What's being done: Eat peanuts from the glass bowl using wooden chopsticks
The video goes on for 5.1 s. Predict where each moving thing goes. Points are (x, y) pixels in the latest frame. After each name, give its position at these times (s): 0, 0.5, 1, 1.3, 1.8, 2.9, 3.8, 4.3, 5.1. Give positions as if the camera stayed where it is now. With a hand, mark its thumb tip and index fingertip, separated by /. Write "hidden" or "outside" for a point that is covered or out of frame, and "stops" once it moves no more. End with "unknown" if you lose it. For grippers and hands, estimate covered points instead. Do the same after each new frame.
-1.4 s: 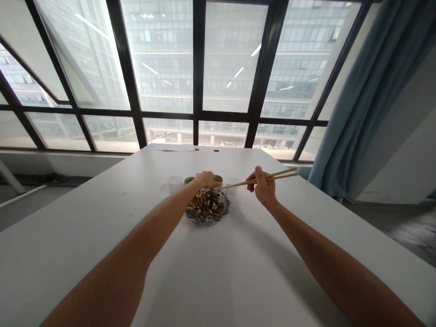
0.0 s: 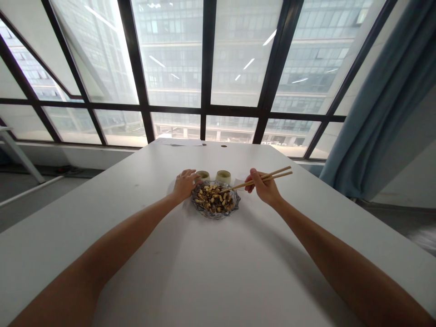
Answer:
pair of wooden chopsticks: (258, 180) (251, 185) (246, 189) (252, 188) (248, 193) (241, 191) (242, 194) (245, 188) (255, 182)
left hand: (199, 180)/(200, 177) (194, 182)/(196, 179) (196, 189)/(195, 187) (195, 188)/(194, 188) (196, 188)/(196, 183) (186, 180)/(184, 173) (185, 184)/(185, 169) (187, 183)/(180, 169) (188, 178)/(181, 166)
right hand: (251, 169)/(246, 183) (242, 177)/(241, 188) (238, 181)/(236, 191) (244, 178)/(239, 188) (240, 182)/(236, 194) (232, 183)/(231, 194) (230, 187)/(230, 198) (238, 178)/(235, 191) (252, 169)/(247, 182)

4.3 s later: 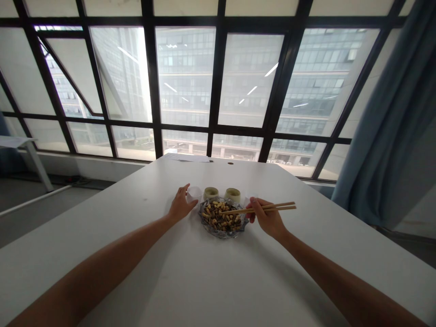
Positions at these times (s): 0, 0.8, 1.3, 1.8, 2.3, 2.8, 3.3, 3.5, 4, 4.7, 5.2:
pair of wooden chopsticks: (259, 209) (268, 203) (274, 198) (275, 198) (277, 197) (257, 194) (254, 194) (267, 210) (279, 212) (264, 215) (257, 221)
left hand: (195, 200)/(190, 184) (197, 195)/(191, 182) (217, 196)/(210, 189) (212, 196)/(214, 184) (217, 194)/(211, 186) (198, 185)/(198, 179) (192, 197)/(184, 187) (192, 199)/(185, 190) (205, 204)/(195, 210) (207, 207)/(196, 214) (207, 207)/(196, 215)
right hand: (251, 198)/(247, 211) (264, 189)/(259, 202) (272, 185)/(265, 198) (276, 184)/(266, 197) (279, 183)/(268, 196) (256, 184)/(248, 193) (251, 183)/(244, 194) (263, 196)/(255, 209) (274, 195)/(267, 214) (258, 205)/(251, 215) (245, 211)/(244, 223)

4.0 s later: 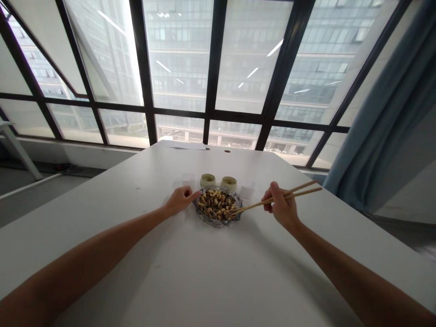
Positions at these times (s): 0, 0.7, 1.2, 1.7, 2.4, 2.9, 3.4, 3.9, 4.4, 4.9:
pair of wooden chopsticks: (276, 200) (260, 203) (252, 208) (255, 208) (254, 216) (256, 215) (252, 213) (259, 212) (252, 210) (250, 207)
right hand: (271, 182)/(263, 202) (254, 193)/(246, 202) (241, 199)/(239, 211) (249, 199)/(242, 206) (246, 204)/(240, 215) (250, 204)/(241, 212) (241, 205)/(240, 215) (253, 200)/(243, 208) (245, 201)/(240, 208) (239, 199)/(238, 209)

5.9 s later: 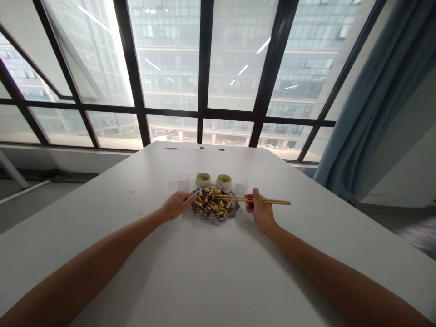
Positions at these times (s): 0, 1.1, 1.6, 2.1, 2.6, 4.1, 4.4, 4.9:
pair of wooden chopsticks: (252, 199) (251, 201) (254, 202) (246, 203) (246, 207) (238, 217) (247, 202) (249, 201)
right hand: (255, 189)/(246, 198) (248, 193)/(241, 199) (252, 190)/(243, 200) (239, 196)/(235, 202) (237, 199)/(234, 208) (223, 213)/(223, 213) (240, 194)/(235, 203) (247, 192)/(239, 200)

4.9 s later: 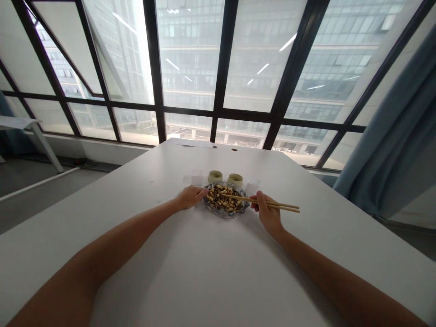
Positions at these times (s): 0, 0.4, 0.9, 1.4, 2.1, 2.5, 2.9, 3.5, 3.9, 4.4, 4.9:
pair of wooden chopsticks: (260, 202) (260, 208) (259, 204) (262, 202) (263, 201) (268, 200) (265, 210) (268, 201) (262, 200) stops
right hand: (259, 192)/(250, 200) (252, 197)/(247, 204) (256, 193)/(249, 202) (261, 192)/(252, 200) (265, 190)/(255, 198) (270, 188)/(257, 200) (253, 200)/(250, 209) (270, 188)/(258, 201) (254, 191)/(251, 200) (255, 188)/(252, 198) (257, 188)/(253, 198)

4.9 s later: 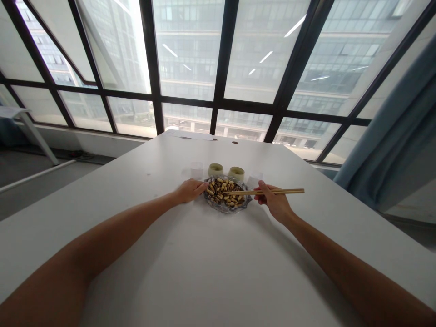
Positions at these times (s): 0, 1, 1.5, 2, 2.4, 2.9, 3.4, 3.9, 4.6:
pair of wooden chopsticks: (264, 192) (263, 193) (261, 193) (269, 194) (264, 195) (265, 193) (267, 192) (252, 168) (283, 185)
left hand: (208, 184)/(199, 194) (204, 179)/(196, 188) (199, 177)/(193, 158) (196, 176)/(197, 161) (197, 176)/(192, 161) (211, 170)/(207, 156) (215, 175)/(220, 159) (216, 174)/(220, 159) (215, 167)/(212, 158)
right hand: (259, 181)/(255, 191) (266, 180)/(260, 191) (267, 183)/(257, 192) (269, 181)/(257, 193) (260, 184)/(252, 194) (270, 180)/(258, 191) (274, 179)/(259, 190) (250, 159)/(241, 168) (275, 169)/(264, 187)

